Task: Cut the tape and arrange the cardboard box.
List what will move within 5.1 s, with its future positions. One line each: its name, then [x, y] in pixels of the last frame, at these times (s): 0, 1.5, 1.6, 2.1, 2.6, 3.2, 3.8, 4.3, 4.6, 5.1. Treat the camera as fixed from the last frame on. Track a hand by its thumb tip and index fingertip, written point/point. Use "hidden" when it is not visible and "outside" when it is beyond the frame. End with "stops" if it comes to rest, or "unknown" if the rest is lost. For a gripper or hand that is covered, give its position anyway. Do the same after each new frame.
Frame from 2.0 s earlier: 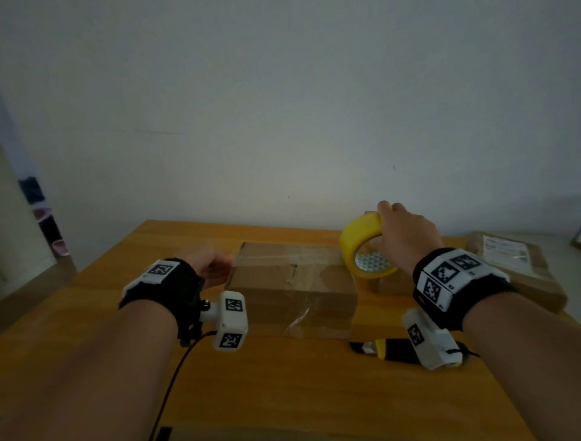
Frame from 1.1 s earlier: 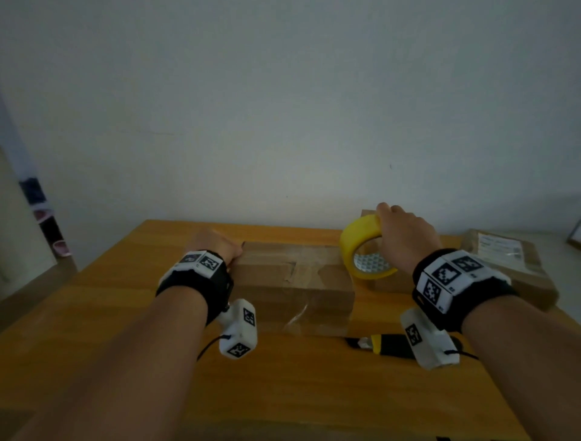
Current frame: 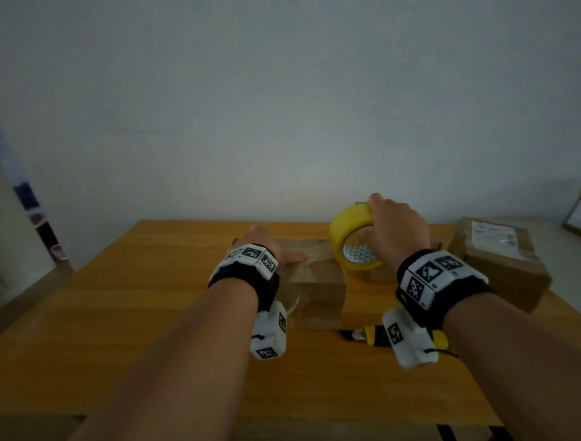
cardboard box with barcode label: [295, 283] [312, 288] [316, 288] [313, 262] [274, 262] [265, 268] [272, 264] [264, 266] [264, 286] [279, 287]
yellow tape roll: [356, 237] [369, 262] [371, 258] [356, 178] [341, 191] [327, 210] [322, 194] [277, 202] [261, 235] [282, 233]
left hand: [307, 254]/[254, 226] [344, 304]/[345, 240] [343, 296]/[347, 237] [312, 252]/[314, 189] [263, 265]/[265, 202] [307, 238]/[283, 182] [297, 241]/[295, 186] [262, 240]/[255, 221] [264, 278]/[267, 251] [282, 272]/[276, 258]
right hand: [375, 221]/[372, 205] [388, 249]/[389, 241] [393, 249]/[393, 239] [342, 195]/[350, 206] [356, 191]/[364, 195] [341, 214]/[339, 220] [343, 194]/[340, 188] [298, 186]/[296, 194] [275, 215]/[277, 224] [296, 225]/[301, 231]

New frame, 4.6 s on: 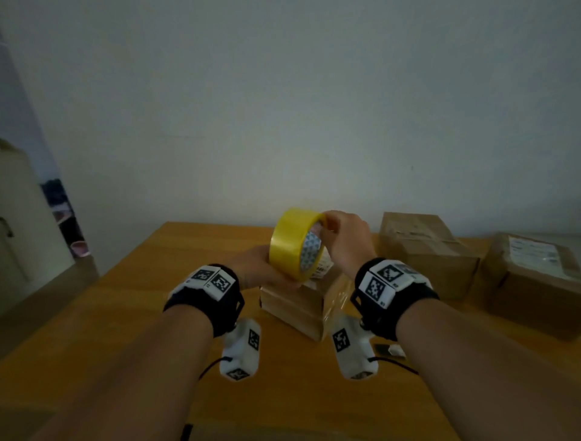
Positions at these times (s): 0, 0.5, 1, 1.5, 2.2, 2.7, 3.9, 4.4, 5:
cardboard box with barcode label: [304, 296] [318, 297] [348, 284] [343, 280] [347, 286] [347, 286] [347, 286] [367, 282] [349, 263]
yellow tape roll: [298, 243] [318, 243] [347, 240] [344, 238] [348, 240] [345, 238] [381, 234] [480, 307] [483, 322]
black and yellow utility knife: [396, 351] [396, 351] [396, 351] [435, 358] [387, 299] [400, 291] [431, 335] stops
left hand: [300, 287]/[303, 259] [318, 281]/[311, 267] [341, 269]/[325, 267] [328, 267]/[322, 253] [370, 254]/[339, 253] [361, 255]/[337, 255] [365, 262]/[361, 240] [389, 251]/[375, 229] [370, 289]/[334, 238]
right hand: [312, 223]/[316, 233] [332, 234]/[337, 241] [420, 339]/[411, 323] [416, 367]/[407, 345] [353, 294]/[361, 280] [373, 287]/[387, 282] [420, 245]/[417, 269] [487, 291]/[493, 309] [490, 294]/[514, 322]

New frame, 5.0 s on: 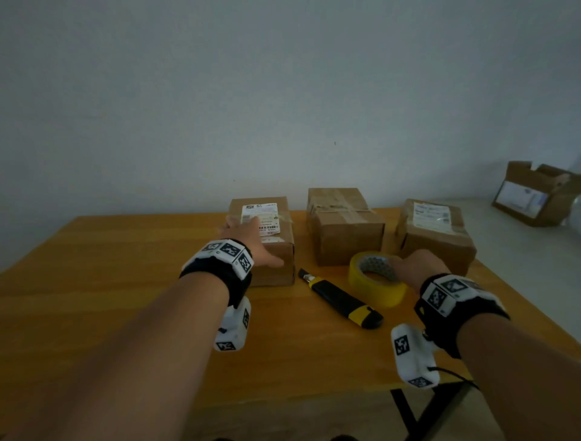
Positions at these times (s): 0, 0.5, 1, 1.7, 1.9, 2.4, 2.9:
cardboard box with barcode label: [263, 240] [270, 223] [278, 219] [276, 223] stops
black and yellow utility knife: [342, 300] [342, 300] [342, 300] [342, 300] [330, 295] [327, 277] [330, 282]
cardboard box with pale label: [435, 235] [431, 221] [383, 211] [395, 225] stops
left hand: [286, 263]/[254, 217] [271, 246]/[262, 204] [279, 242]/[270, 201] [269, 242]/[268, 223] [262, 252]/[266, 244] [251, 268]/[255, 271] [254, 272]/[257, 274]
right hand: [390, 254]/[406, 276] [390, 222]/[402, 224] [377, 201]/[367, 206] [331, 269]/[341, 273] [330, 293]/[342, 289] [316, 273]/[326, 290] [326, 280]/[326, 288]

